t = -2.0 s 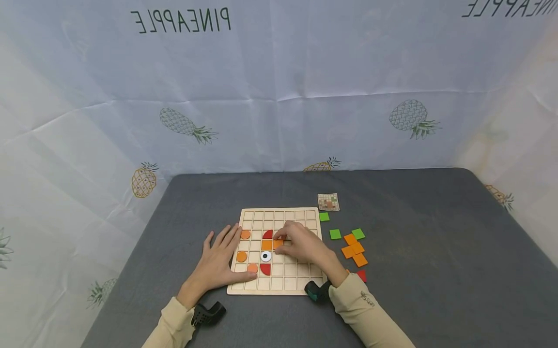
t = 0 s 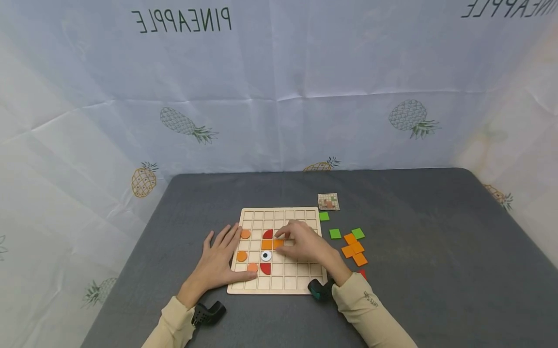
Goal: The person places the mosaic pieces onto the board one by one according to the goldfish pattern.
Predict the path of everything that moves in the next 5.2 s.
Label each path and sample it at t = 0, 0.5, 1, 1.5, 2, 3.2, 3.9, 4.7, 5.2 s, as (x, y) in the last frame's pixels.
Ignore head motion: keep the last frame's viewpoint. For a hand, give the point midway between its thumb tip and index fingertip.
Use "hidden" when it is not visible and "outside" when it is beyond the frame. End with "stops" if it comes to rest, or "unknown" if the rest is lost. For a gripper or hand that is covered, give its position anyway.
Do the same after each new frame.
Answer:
orange square tile: (348, 251) (348, 251) (348, 251) (348, 251) (348, 250) (338, 251) (335, 250) (321, 240) (301, 237)
right hand: (275, 248) (292, 243) (320, 244) (341, 242) (345, 256) (335, 257) (332, 256) (318, 246) (299, 244)

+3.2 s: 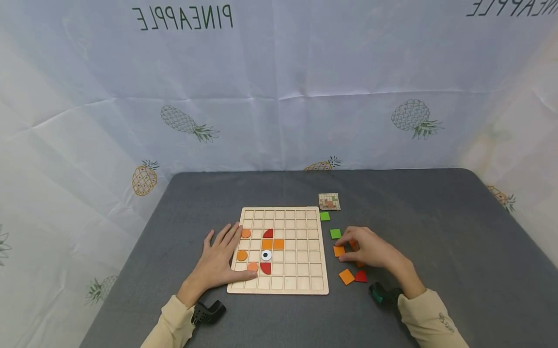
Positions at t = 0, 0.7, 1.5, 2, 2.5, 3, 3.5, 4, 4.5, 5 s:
orange square tile: (339, 251) (336, 250) (322, 240) (302, 237) (287, 247) (280, 253) stops
right hand: (336, 258) (332, 256) (319, 246) (299, 244) (283, 253) (275, 258) stops

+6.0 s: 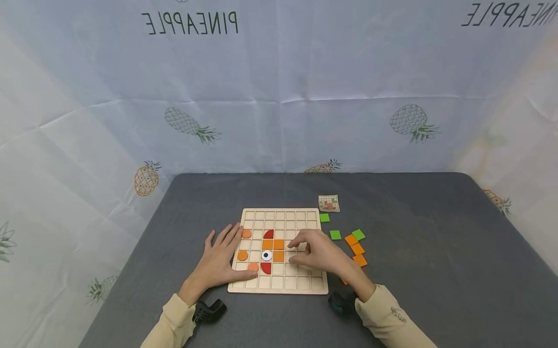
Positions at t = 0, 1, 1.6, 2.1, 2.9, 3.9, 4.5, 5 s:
orange square tile: (344, 281) (344, 281) (346, 278) (342, 275) (340, 266) (319, 249) (284, 256) (279, 264)
right hand: (289, 258) (338, 272) (343, 285) (337, 282) (337, 273) (315, 256) (279, 263) (273, 269)

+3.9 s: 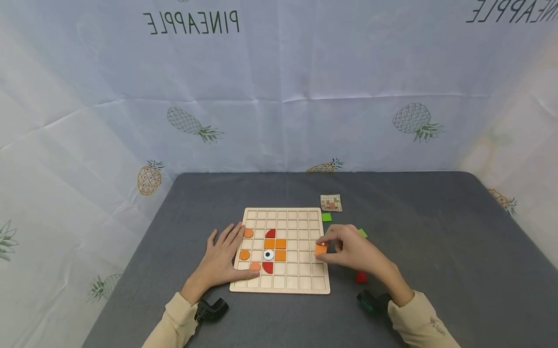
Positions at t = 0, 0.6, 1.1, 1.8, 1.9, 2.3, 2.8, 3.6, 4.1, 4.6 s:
orange square tile: (321, 249) (286, 256) (280, 263) (280, 266) stops
right hand: (317, 256) (281, 262) (275, 269) (274, 273) (274, 273) (274, 275) (275, 265) (277, 258) (291, 249) (323, 242)

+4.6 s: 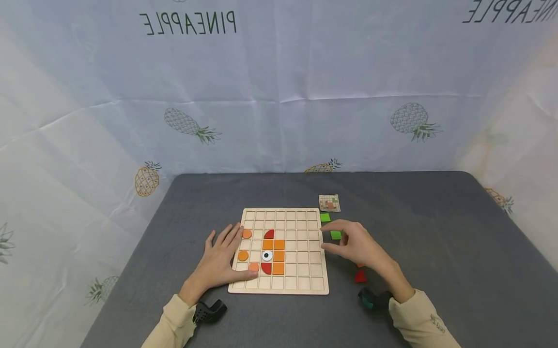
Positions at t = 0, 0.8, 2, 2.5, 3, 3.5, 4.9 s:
orange square tile: (352, 240) (352, 240) (349, 240) (347, 241) (344, 236) (332, 231) (292, 242)
right hand: (321, 242) (345, 246) (345, 246) (343, 246) (341, 240) (328, 235) (287, 246)

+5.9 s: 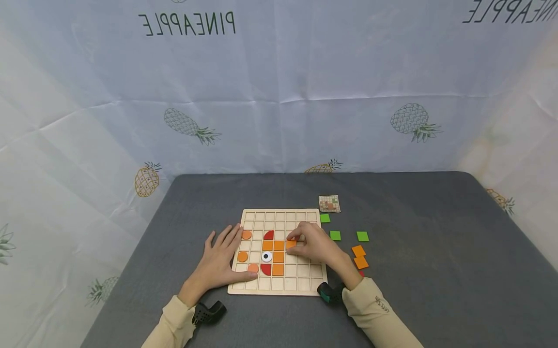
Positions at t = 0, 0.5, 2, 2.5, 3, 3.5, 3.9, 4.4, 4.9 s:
right hand: (286, 249) (286, 249) (310, 247) (338, 248) (354, 255) (359, 260) (358, 259) (347, 260) (345, 260)

